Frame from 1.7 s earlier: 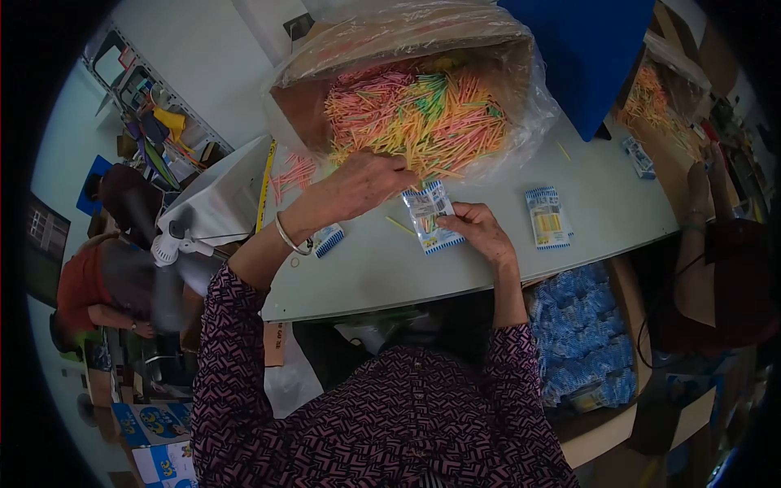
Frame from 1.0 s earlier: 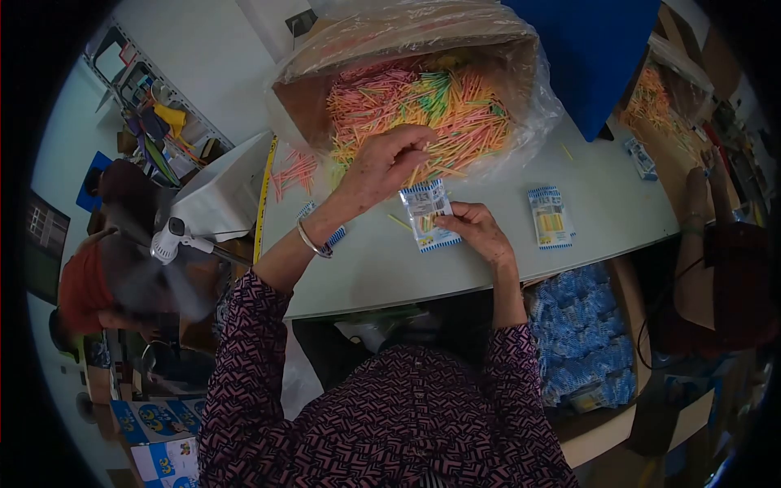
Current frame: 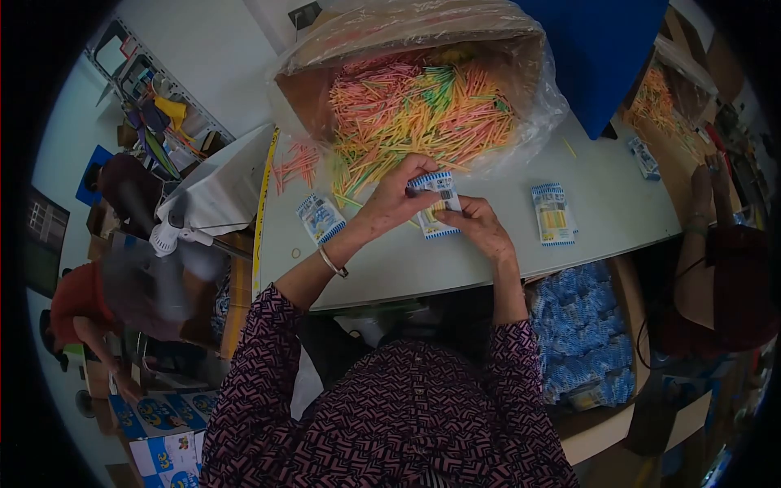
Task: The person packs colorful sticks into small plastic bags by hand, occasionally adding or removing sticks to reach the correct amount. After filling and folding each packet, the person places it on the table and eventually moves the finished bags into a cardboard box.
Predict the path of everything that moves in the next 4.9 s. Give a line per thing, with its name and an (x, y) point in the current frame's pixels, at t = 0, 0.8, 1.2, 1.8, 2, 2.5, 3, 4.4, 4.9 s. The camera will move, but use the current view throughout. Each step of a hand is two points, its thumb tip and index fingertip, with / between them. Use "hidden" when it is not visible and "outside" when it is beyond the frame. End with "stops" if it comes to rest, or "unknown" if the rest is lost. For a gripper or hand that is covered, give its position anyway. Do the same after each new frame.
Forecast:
blue and white plastic packet: (437, 204) (448, 204) (457, 195) (440, 212) (439, 213) (448, 203) (551, 213) stops
blue and white plastic packet: (321, 218) (321, 218) (321, 218) (321, 218) (321, 218) (321, 218) (321, 218) (398, 221) (406, 207)
thin yellow stick: (407, 219) (407, 219) (408, 191) (410, 151) (426, 166) hidden hidden hidden hidden
left hand: (438, 198)/(435, 169) (446, 197)/(446, 165) (402, 232)/(416, 216) (410, 152)/(414, 135) (424, 169)/(430, 157) (448, 197)/(453, 182) (394, 204)/(391, 184) (403, 212)/(399, 201) (386, 166)/(375, 160)
right hand: (438, 215)/(433, 210) (443, 217)/(439, 216) (448, 206)/(447, 206) (439, 217)/(434, 224) (439, 218)/(432, 225) (450, 211)/(443, 211) (554, 219)/(563, 204) (418, 219)/(417, 214) (426, 211)/(432, 215)

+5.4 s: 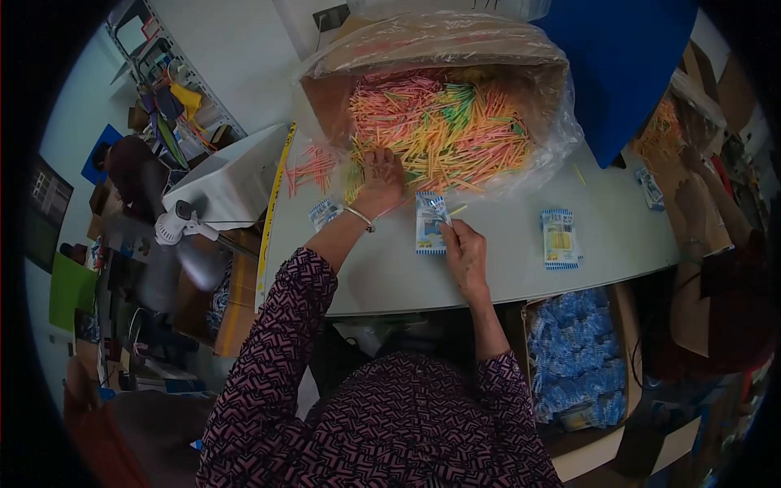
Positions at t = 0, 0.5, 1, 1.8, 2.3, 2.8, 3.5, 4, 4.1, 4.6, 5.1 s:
blue and white plastic packet: (432, 223) (440, 217) (438, 224) (436, 236) (437, 228) (445, 220) (477, 205) (454, 219) (451, 219) (446, 221) (439, 229)
bunch of yellow sticks: hidden (388, 154) (414, 149) (421, 184) (433, 231) (442, 226) (473, 212) (452, 227) (449, 227) (443, 228) (437, 236)
thin pink stick: hidden hidden hidden hidden hidden hidden hidden hidden hidden (380, 144) (434, 181)
left hand: (386, 169)/(380, 170) (398, 157)/(389, 151) (418, 147)/(432, 155) (427, 185)/(444, 196) (432, 202)/(441, 191) (441, 210)/(446, 189) (395, 210)/(400, 197) (386, 171)/(386, 164) (384, 172)/(383, 163) (387, 156)/(385, 138) (437, 180)/(438, 162)
right hand: (444, 228)/(448, 232) (448, 221)/(451, 230) (446, 225)/(439, 234) (443, 234)/(437, 241) (446, 225)/(439, 225) (447, 224)/(440, 218) (469, 215)/(464, 209) (448, 230)/(444, 227) (447, 229)/(443, 227) (445, 228)/(442, 235) (440, 235)/(432, 235)

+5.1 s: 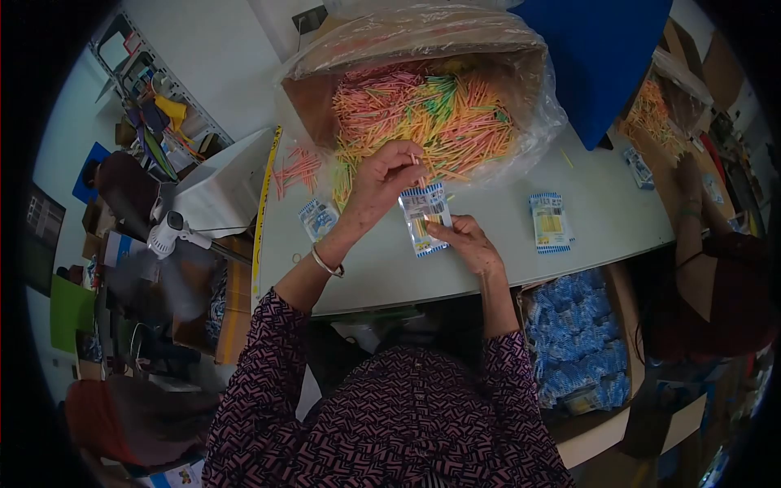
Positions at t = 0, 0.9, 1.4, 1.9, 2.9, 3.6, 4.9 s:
blue and white plastic packet: (427, 220) (533, 214) stops
blue and white plastic packet: (320, 218) (320, 218) (321, 222) (396, 219) (446, 202) (448, 202) (453, 203)
left hand: (421, 171)/(421, 152) (329, 193)/(326, 180) (317, 214)/(312, 207) (389, 210)/(387, 192) (407, 180)/(397, 163) (402, 169)/(397, 156) (418, 164)/(412, 147)
right hand: (428, 226)/(420, 226) (522, 219)/(528, 210) (497, 213)/(523, 191) (407, 218)/(402, 217) (462, 208)/(463, 216) stops

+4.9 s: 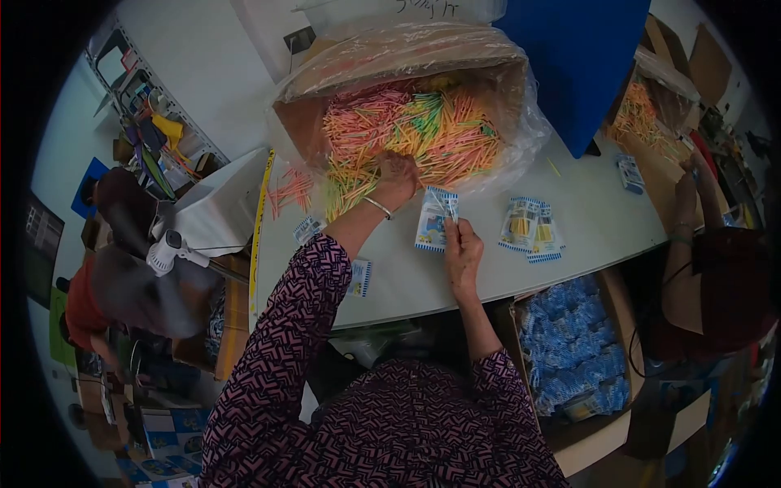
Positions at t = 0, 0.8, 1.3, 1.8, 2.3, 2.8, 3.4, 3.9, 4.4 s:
blue and white plastic packet: (436, 220) (443, 205) (440, 164) (423, 155) (414, 156) (425, 216) (426, 234) (423, 227) (419, 224)
bunch of orange sticks: (393, 159) (388, 146) (402, 150) (394, 156) (390, 160) (386, 166) (405, 195) (419, 216) (417, 228)
left hand: (408, 181)/(401, 165) (392, 151)/(399, 156) (411, 170)/(414, 173) (410, 167)/(409, 160) (402, 160)/(409, 153) (379, 140)/(392, 141) (403, 166)/(423, 178) (409, 183)/(424, 182) (419, 178)/(434, 180)
right hand: (448, 222)/(449, 230) (452, 209)/(445, 213) (442, 169)/(433, 161) (429, 161)/(422, 158) (428, 158)/(425, 157) (427, 213)/(423, 218) (428, 232)/(423, 237) (428, 225)/(423, 227) (427, 224)/(421, 220)

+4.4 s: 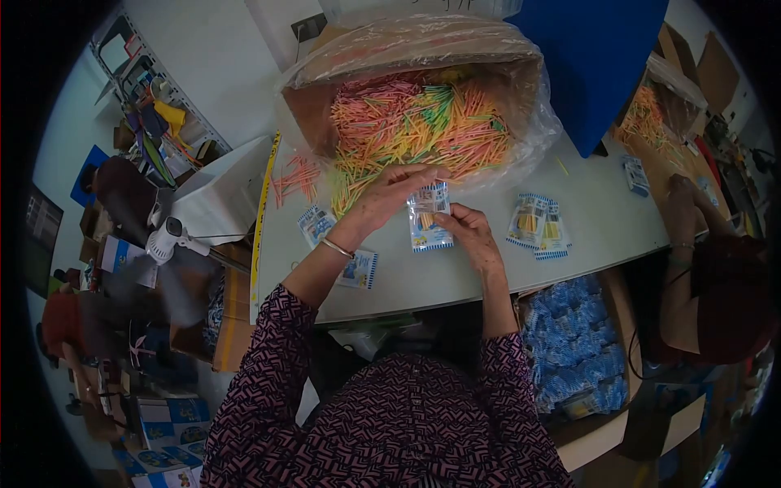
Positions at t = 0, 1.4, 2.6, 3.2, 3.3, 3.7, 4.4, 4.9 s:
blue and white plastic packet: (430, 216) (445, 213) (455, 217) (459, 224) (458, 226) (455, 243) (452, 243) (456, 237)
bunch of orange sticks: (427, 221) (441, 222) (455, 224) (460, 232) (459, 234) (454, 248) stops
left hand: (432, 170)/(447, 172) (438, 209)/(444, 182) (448, 209)/(451, 185) (451, 197)/(451, 198) (449, 196)/(450, 199) (441, 219)/(441, 219) (440, 222)/(445, 216) (448, 211)/(449, 210)
right hand: (437, 217)/(430, 213) (448, 219)/(441, 209) (454, 228)/(448, 218) (462, 234)/(455, 229) (460, 237)/(454, 232) (458, 244)/(454, 246) (455, 247)/(450, 247) (458, 242)/(451, 240)

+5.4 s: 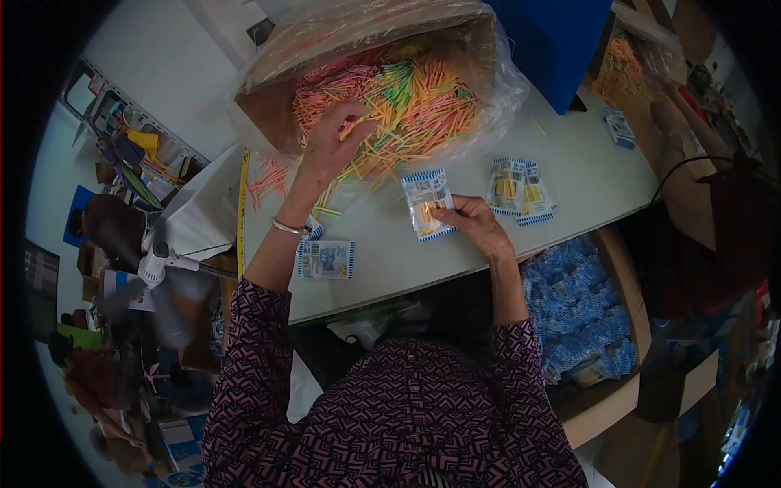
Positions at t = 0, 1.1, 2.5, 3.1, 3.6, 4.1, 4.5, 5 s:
blue and white plastic packet: (430, 204) (500, 184) stops
blue and white plastic packet: (327, 259) (327, 259) (343, 246) (380, 218) (380, 221) (381, 221) (385, 217) (408, 188)
bunch of orange sticks: (427, 215) (497, 193) stops
small bunch of yellow sticks: hidden hidden hidden hidden hidden hidden (314, 178) (343, 173)
left hand: (373, 133)/(371, 122) (490, 185)/(489, 179) (347, 243)/(347, 237) (322, 189)/(318, 188) (312, 188)/(309, 187) (319, 189)/(312, 181) (314, 185)/(311, 182) (342, 177)/(341, 183)
right hand: (435, 213)/(427, 207) (527, 183)/(536, 170) (365, 249)/(364, 239) (398, 218)/(402, 216) (395, 218)/(402, 217) (397, 218)/(402, 216) (400, 218)/(403, 215) (416, 189)/(412, 191)

